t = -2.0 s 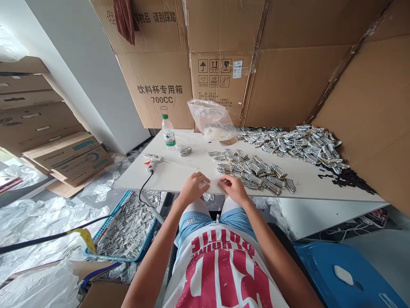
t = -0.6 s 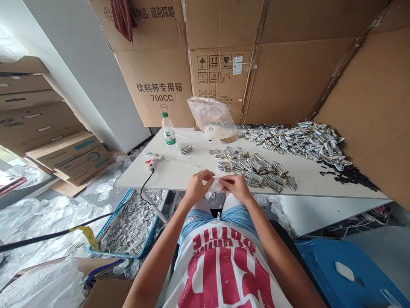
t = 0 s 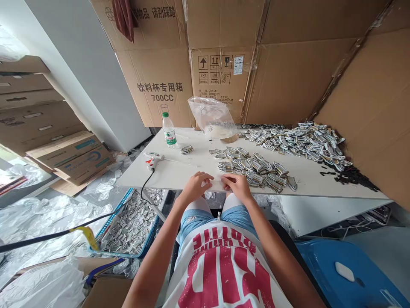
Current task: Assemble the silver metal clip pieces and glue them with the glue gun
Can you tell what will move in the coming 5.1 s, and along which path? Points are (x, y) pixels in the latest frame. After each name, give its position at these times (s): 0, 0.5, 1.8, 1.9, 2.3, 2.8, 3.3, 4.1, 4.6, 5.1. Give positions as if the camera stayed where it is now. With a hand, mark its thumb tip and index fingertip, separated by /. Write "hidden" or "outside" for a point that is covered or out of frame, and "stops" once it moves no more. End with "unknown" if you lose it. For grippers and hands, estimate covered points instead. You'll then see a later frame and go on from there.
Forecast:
left hand: (212, 183)/(216, 182) (211, 175)/(211, 173) (212, 185)/(215, 182) (212, 185)/(215, 183) (213, 179)/(215, 179) (202, 178)/(204, 176) (209, 183)/(213, 183) (214, 190)/(220, 191) (212, 177)/(216, 179) (214, 181)/(216, 181)

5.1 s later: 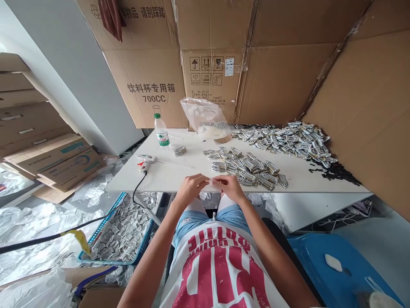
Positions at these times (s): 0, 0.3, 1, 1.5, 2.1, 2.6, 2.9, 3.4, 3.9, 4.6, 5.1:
small translucent plastic piece: (211, 185) (210, 186) (209, 185) (212, 184) (214, 182) (215, 182) (214, 182) (210, 186) (211, 185) (218, 193) (215, 193)
left hand: (208, 182)/(210, 182) (207, 181)/(208, 185) (207, 182)/(208, 181) (208, 183)/(210, 178) (210, 190)/(210, 193) (209, 190)/(211, 194) (207, 187)/(210, 190) (207, 181)/(211, 184) (211, 185)/(213, 182) (220, 195)/(219, 192) (222, 195)/(220, 193)
right hand: (213, 182)/(211, 183) (211, 183)/(210, 184) (210, 182)/(208, 183) (215, 177)/(214, 180) (217, 176)/(217, 178) (217, 176)/(217, 179) (216, 177)/(216, 180) (212, 184)/(211, 185) (213, 184)/(212, 185) (216, 193)/(217, 195) (220, 191)/(223, 194)

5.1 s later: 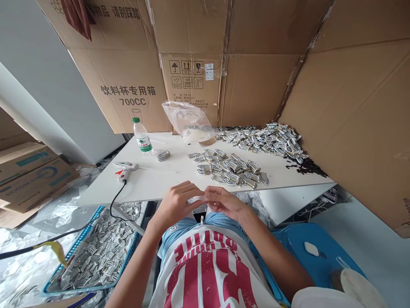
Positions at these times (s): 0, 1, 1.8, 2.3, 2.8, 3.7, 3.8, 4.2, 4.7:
small translucent plastic piece: (200, 199) (198, 201) (199, 201) hidden hidden (192, 191) stops
left hand: (206, 201)/(205, 198) (210, 203)/(209, 198) (208, 203)/(208, 200) (209, 203)/(209, 201) (207, 199)/(210, 196) (198, 190)/(199, 185) stops
right hand: (204, 196)/(208, 199) (207, 199)/(208, 198) (205, 200)/(210, 198) (205, 200)/(208, 200) (205, 197)/(200, 197) (251, 145)/(251, 149) (249, 146)/(251, 149) (239, 150)/(241, 145) (242, 149)/(241, 146)

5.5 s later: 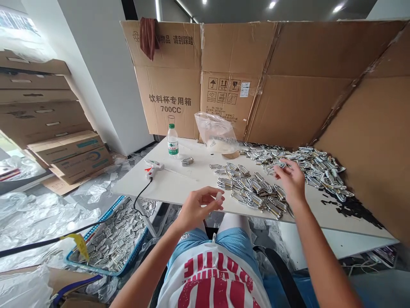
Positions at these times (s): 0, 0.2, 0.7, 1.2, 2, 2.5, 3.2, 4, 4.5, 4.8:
small translucent plastic piece: (219, 198) (221, 201) (224, 209) (226, 212) (225, 213) (222, 213) (217, 205) (224, 211) (223, 209) (222, 207)
silver metal clip: (280, 169) (256, 201) (237, 212) (235, 213) (234, 216) (232, 212) (232, 212) (235, 212) (234, 209) (232, 207)
left hand: (225, 201)/(224, 197) (227, 204)/(224, 205) (231, 213)/(228, 213) (232, 218)/(230, 217) (233, 220)/(229, 218) (231, 218)/(226, 216) (226, 207)/(221, 209) (235, 212)/(226, 212) (236, 209)/(226, 211) (234, 207)/(224, 209)
right hand: (274, 166)/(278, 160) (257, 196)/(255, 189) (238, 207)/(234, 200) (237, 208)/(228, 203) (235, 207)/(225, 205) (230, 213)/(225, 206) (233, 209)/(229, 203) (235, 203)/(237, 201) (233, 211)/(235, 198) (232, 209)/(233, 196)

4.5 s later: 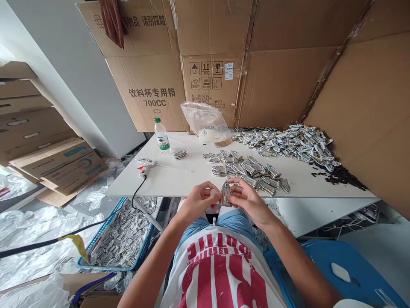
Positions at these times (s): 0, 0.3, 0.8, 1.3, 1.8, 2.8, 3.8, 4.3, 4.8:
small translucent plastic piece: (215, 196) (214, 194) (215, 191) (213, 190) (213, 189) (212, 190) (201, 184) (205, 184) (207, 186)
silver metal clip: (226, 194) (224, 192) (224, 188) (222, 187) (222, 185) (220, 184) (213, 182) stops
left hand: (227, 193)/(219, 197) (226, 192)/(217, 196) (224, 189)/(217, 192) (224, 189)/(216, 191) (224, 188)/(216, 191) (222, 187)/(214, 191) (209, 181)/(203, 185) (213, 184)/(209, 184) (217, 187)/(214, 187)
right hand: (225, 196)/(227, 184) (224, 194)/(225, 182) (224, 191)/(224, 193) (220, 194)/(222, 193) (222, 194)/(218, 188) (221, 194)/(219, 190) (235, 168)/(234, 168) (262, 151)/(265, 149) (261, 145)/(264, 142)

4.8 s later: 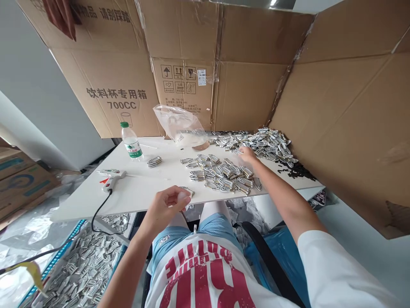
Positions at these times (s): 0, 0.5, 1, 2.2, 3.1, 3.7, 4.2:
small translucent plastic piece: (183, 198) (188, 199) (192, 206) (188, 204) (187, 203) (187, 203) (185, 198)
silver metal clip: (239, 151) (234, 166) (203, 199) (198, 196) (199, 196) stops
left hand: (193, 197)/(191, 198) (198, 201)/(193, 201) (203, 207)/(197, 207) (201, 203)/(191, 206) (200, 203)/(194, 206) (200, 201)/(193, 207) (197, 199)/(192, 201)
right hand: (236, 150)/(239, 147) (232, 168)/(232, 161) (202, 201)/(200, 188) (199, 201)/(201, 194) (200, 198)/(204, 193) (198, 199)/(202, 192) (201, 196)/(206, 190)

